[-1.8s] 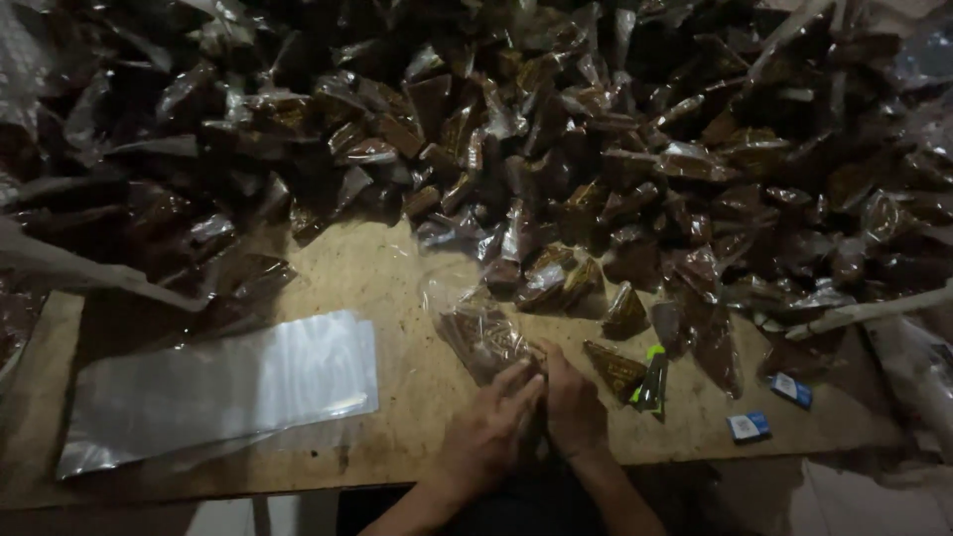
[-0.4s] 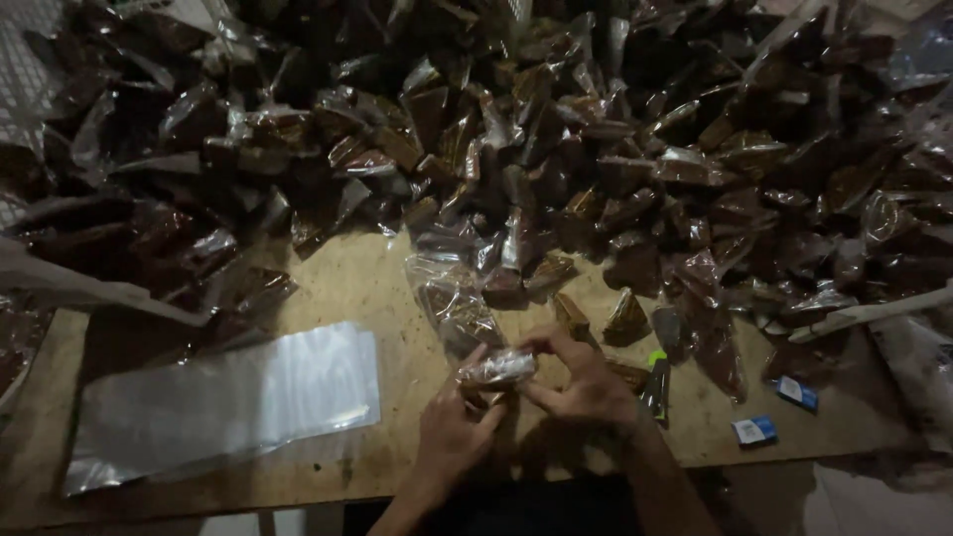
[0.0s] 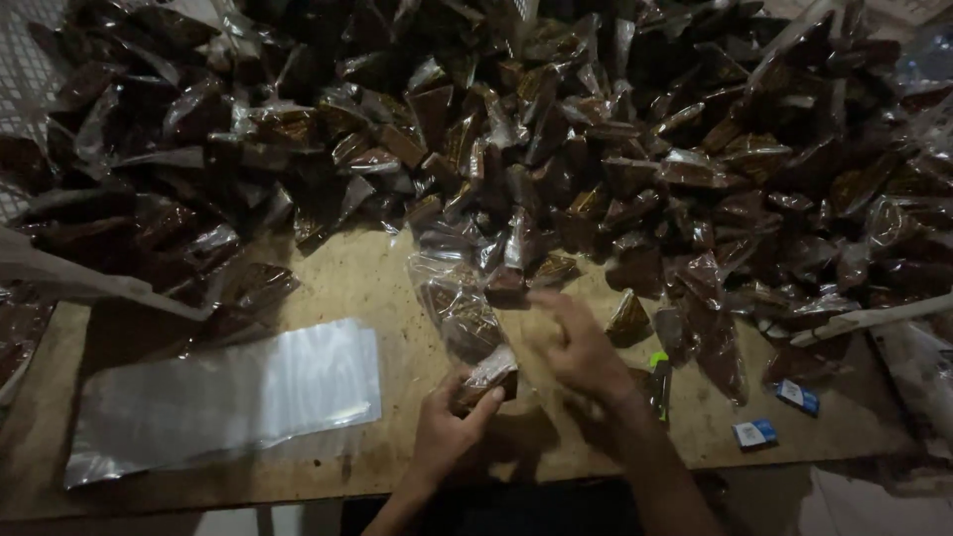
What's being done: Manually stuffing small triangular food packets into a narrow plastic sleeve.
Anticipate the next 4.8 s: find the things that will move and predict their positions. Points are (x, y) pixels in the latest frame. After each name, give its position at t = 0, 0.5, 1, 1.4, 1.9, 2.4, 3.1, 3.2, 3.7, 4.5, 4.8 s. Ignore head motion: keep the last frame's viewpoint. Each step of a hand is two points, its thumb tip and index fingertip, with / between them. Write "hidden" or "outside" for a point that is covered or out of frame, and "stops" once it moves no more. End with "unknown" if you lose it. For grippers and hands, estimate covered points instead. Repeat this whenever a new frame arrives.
brown triangular food packet: (490, 375) (489, 376) (489, 377) (492, 378) (496, 386) (504, 382) (509, 379) (512, 382) (510, 383) (515, 392) (517, 402)
brown triangular food packet: (555, 270) (552, 277) (540, 307) (534, 352) (514, 358) (518, 364) (528, 361) (532, 366) (534, 352) (541, 369) (555, 381)
left hand: (497, 394)/(489, 375) (498, 390)/(490, 364) (497, 391)/(492, 369) (495, 391)/(493, 374) (483, 389)/(500, 378) (489, 392)/(516, 408) (508, 402)/(510, 406) (514, 409)/(508, 411) (504, 400)/(517, 416) (509, 410)/(513, 428) (510, 417)/(526, 409)
right hand: (530, 339)/(531, 293) (538, 308)/(552, 270) (523, 320)/(542, 307) (530, 360)/(538, 335) (526, 380)/(520, 354) (506, 411)/(524, 347) (526, 396)/(538, 350) (529, 392)/(536, 352) (546, 387)/(556, 379) (560, 394)/(549, 370) (537, 407)/(537, 366)

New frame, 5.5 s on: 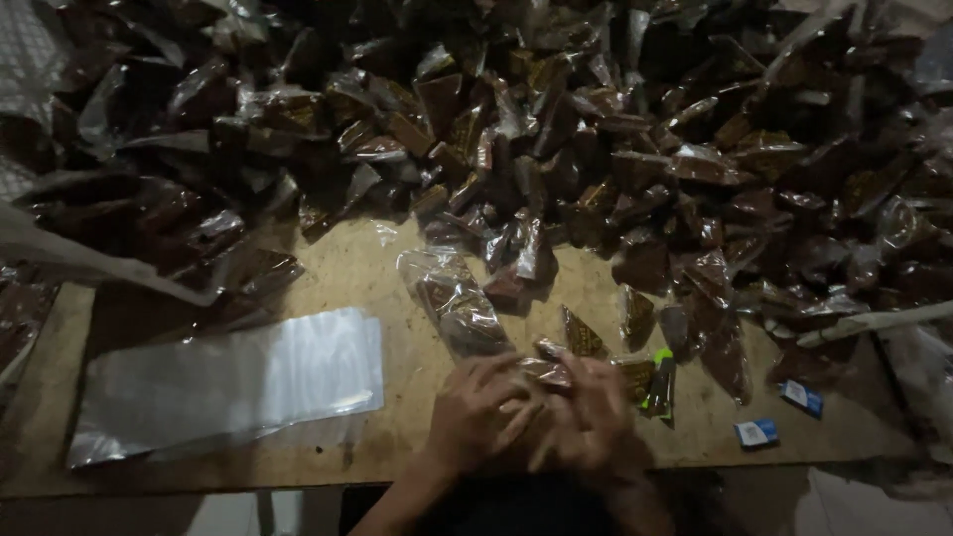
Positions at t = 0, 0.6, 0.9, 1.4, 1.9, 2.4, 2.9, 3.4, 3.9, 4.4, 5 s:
clear plastic sleeve with packets: (454, 304) (439, 284) (438, 283) (437, 281) (438, 291) (439, 294) (438, 296) (441, 300) (445, 304) (460, 324) (464, 324)
brown triangular food packet: (532, 390) (547, 400) (550, 406) (544, 392) (542, 389) (496, 391) (468, 361) (470, 348) hidden hidden hidden
brown triangular food packet: (548, 369) (553, 381) (557, 388) (555, 373) (554, 373) (518, 379) (489, 355) hidden hidden hidden hidden
left hand: (531, 410)/(523, 388) (475, 360)/(475, 339) (468, 361)/(467, 329) (461, 361)/(462, 343) (478, 367)/(483, 355) (463, 377)/(438, 338) (469, 388)/(438, 336) (471, 379)/(439, 334) (482, 369)/(487, 355) (512, 430)/(517, 408) (489, 397)/(491, 386)
right hand: (560, 394)/(569, 348) (556, 423)/(573, 371) (571, 433)/(573, 377) (558, 418)/(574, 377) (554, 421)/(570, 373) (516, 418)/(529, 378) (479, 384)/(480, 355) (479, 369)/(494, 332) (485, 367)/(499, 322) stops

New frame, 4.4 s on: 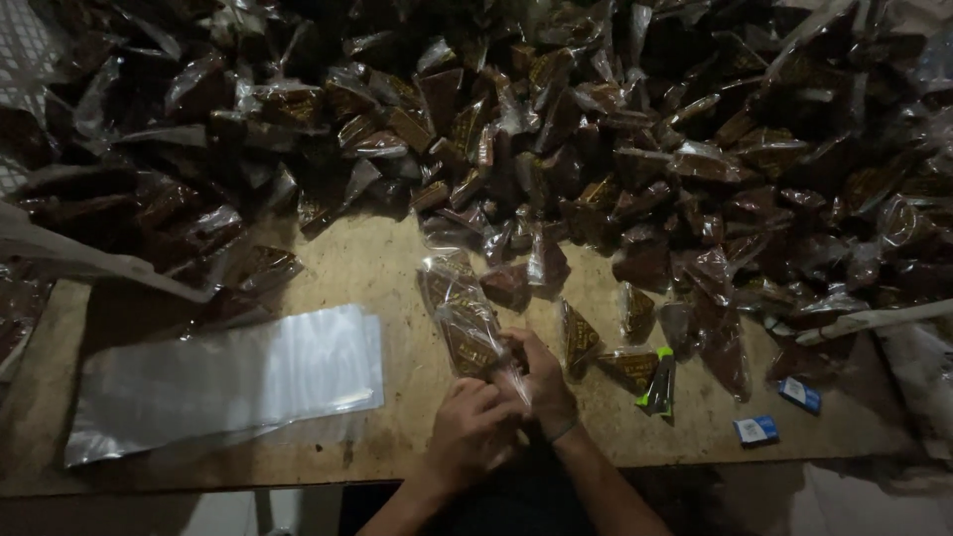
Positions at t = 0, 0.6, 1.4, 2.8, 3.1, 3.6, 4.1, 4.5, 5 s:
brown triangular food packet: (579, 337) (579, 337) (579, 337) (579, 337) (579, 337) (579, 337) (579, 337) (578, 328) (548, 330)
brown triangular food packet: (630, 368) (630, 368) (630, 368) (630, 368) (630, 368) (630, 368) (630, 368) (630, 368) (640, 348)
left hand: (516, 428)/(522, 406) (493, 395)/(495, 384) (510, 415)/(500, 409) (498, 378)/(499, 378) (495, 373)/(501, 367) (493, 369)/(495, 366) (492, 373)/(493, 364) (496, 391)/(497, 369) (486, 401)/(502, 364)
right hand: (493, 369)/(504, 331) (493, 366)/(501, 326) (508, 373)/(499, 334) (490, 367)/(498, 319) (495, 363)/(501, 316) (503, 363)/(503, 316) (527, 402)/(505, 343) (562, 369)/(579, 324) (546, 359)/(570, 317)

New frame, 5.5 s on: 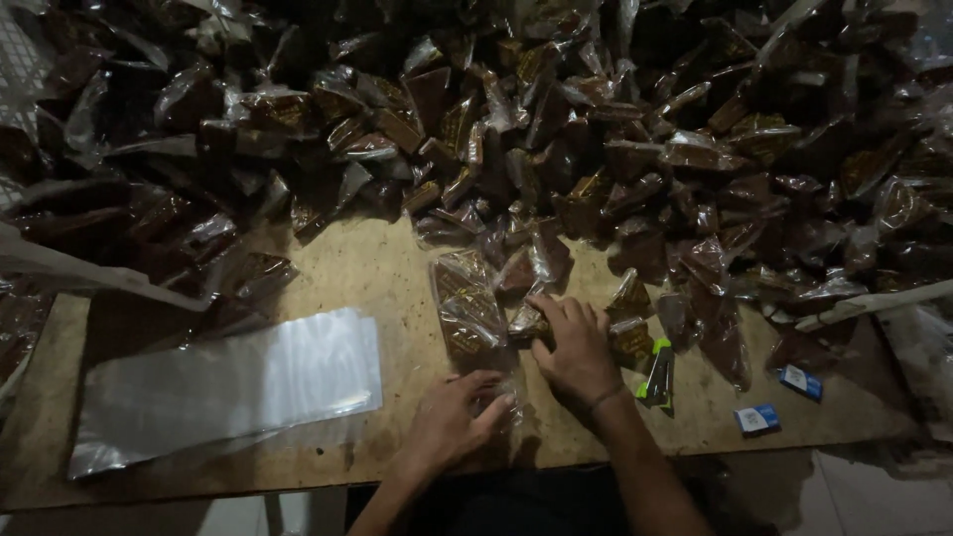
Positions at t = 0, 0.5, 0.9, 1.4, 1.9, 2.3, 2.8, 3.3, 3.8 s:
clear plastic sleeve with packets: (471, 313) (466, 308) (466, 308) (466, 308) (469, 312) (459, 295) (461, 296) (467, 313) (484, 327)
brown triangular food packet: (529, 320) (487, 365) (464, 367) (487, 372) (545, 322) (537, 341) (524, 380) hidden hidden
brown triangular food packet: (515, 275) (515, 275) (520, 275) (508, 350) (550, 305) (545, 323) (539, 369) hidden hidden
left hand: (510, 398)/(500, 375) (508, 375)/(508, 350) (472, 364)/(476, 353) (503, 387)/(496, 354) (504, 400)/(507, 357) (496, 389)/(500, 368) (490, 401)/(500, 351) (509, 416)/(532, 363) (528, 446)/(557, 410)
right hand: (536, 344)/(534, 298) (528, 315)/(518, 311) (510, 287)/(522, 267) (515, 358)/(514, 324) (534, 322)/(553, 296) (538, 361)/(559, 306) (519, 401)/(549, 345) (524, 392)/(522, 363) (546, 377)/(542, 357)

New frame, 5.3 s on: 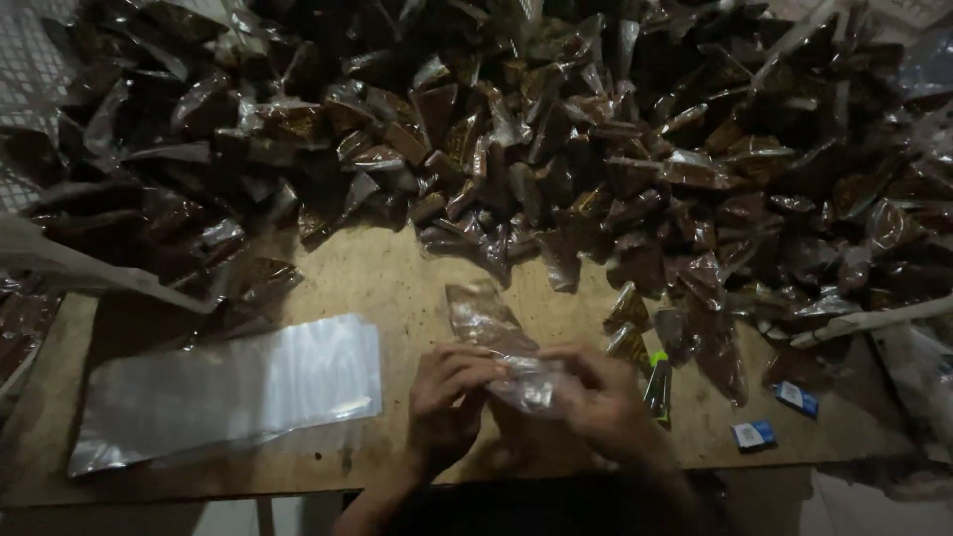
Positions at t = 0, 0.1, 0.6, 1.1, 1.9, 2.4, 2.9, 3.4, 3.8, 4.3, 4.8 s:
clear plastic sleeve with packets: (503, 350) (531, 386) (548, 412) (552, 414) (551, 406) (537, 389) (543, 390) (544, 419) (551, 404) stops
left hand: (485, 385)/(498, 372) (489, 375)/(497, 361) (522, 365)/(538, 368) (531, 384)/(532, 394) (553, 416)/(554, 380) (514, 377)/(517, 368) (519, 381)/(521, 370) (570, 448)/(574, 384) (559, 401)/(555, 386) (544, 374)/(549, 364) (557, 378)/(567, 368)
right hand: (563, 382)/(546, 354) (595, 384)/(584, 362) (558, 484)/(550, 435) (569, 472)/(581, 453) (598, 383)/(578, 358) (593, 383)/(594, 363) (578, 360)/(594, 371) (573, 422)/(583, 442) (595, 380)/(608, 329) (566, 368)/(557, 362) (575, 385)/(576, 355)

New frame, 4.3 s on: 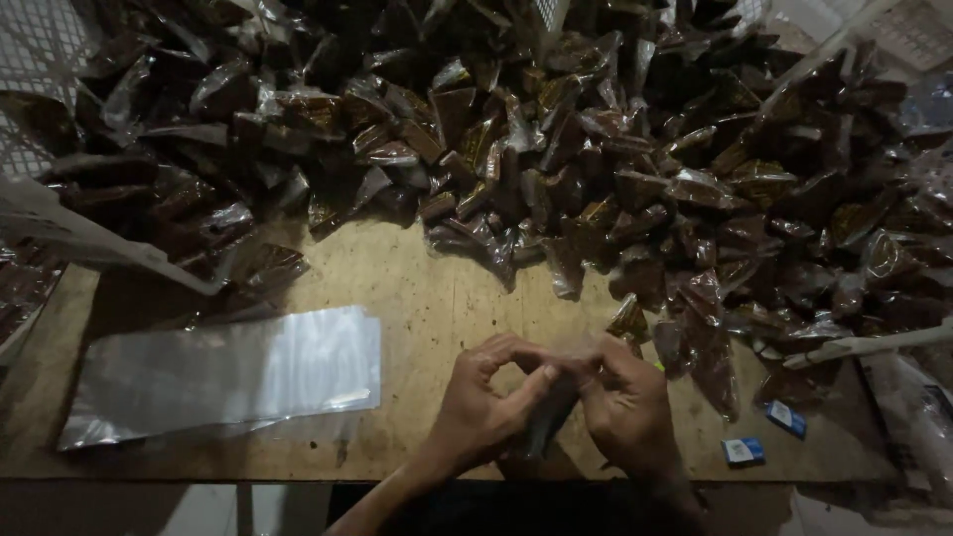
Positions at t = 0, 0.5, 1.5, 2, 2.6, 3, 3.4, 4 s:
clear plastic sleeve with packets: (551, 399) (556, 403) (559, 409) (535, 389) (535, 388) (547, 391) (558, 401) (544, 412)
green and black stapler: (661, 364) (661, 364) hidden hidden hidden (631, 400) (645, 373) (629, 379)
brown triangular food packet: hidden hidden hidden (616, 364) (592, 349) stops
left hand: (549, 372)/(555, 363) (562, 377)/(572, 368) (550, 386)/(550, 382) (520, 364)/(521, 372) (521, 368)/(522, 375) (533, 371)/(534, 375) (552, 390)/(554, 389) (572, 410)/(570, 402)
right hand: (571, 369)/(562, 362) (580, 385)/(582, 356) (605, 359)/(588, 367) (598, 372)/(621, 360) (604, 360)/(627, 344) (625, 389)/(640, 398) (682, 339)/(653, 351) (610, 350)/(621, 348)

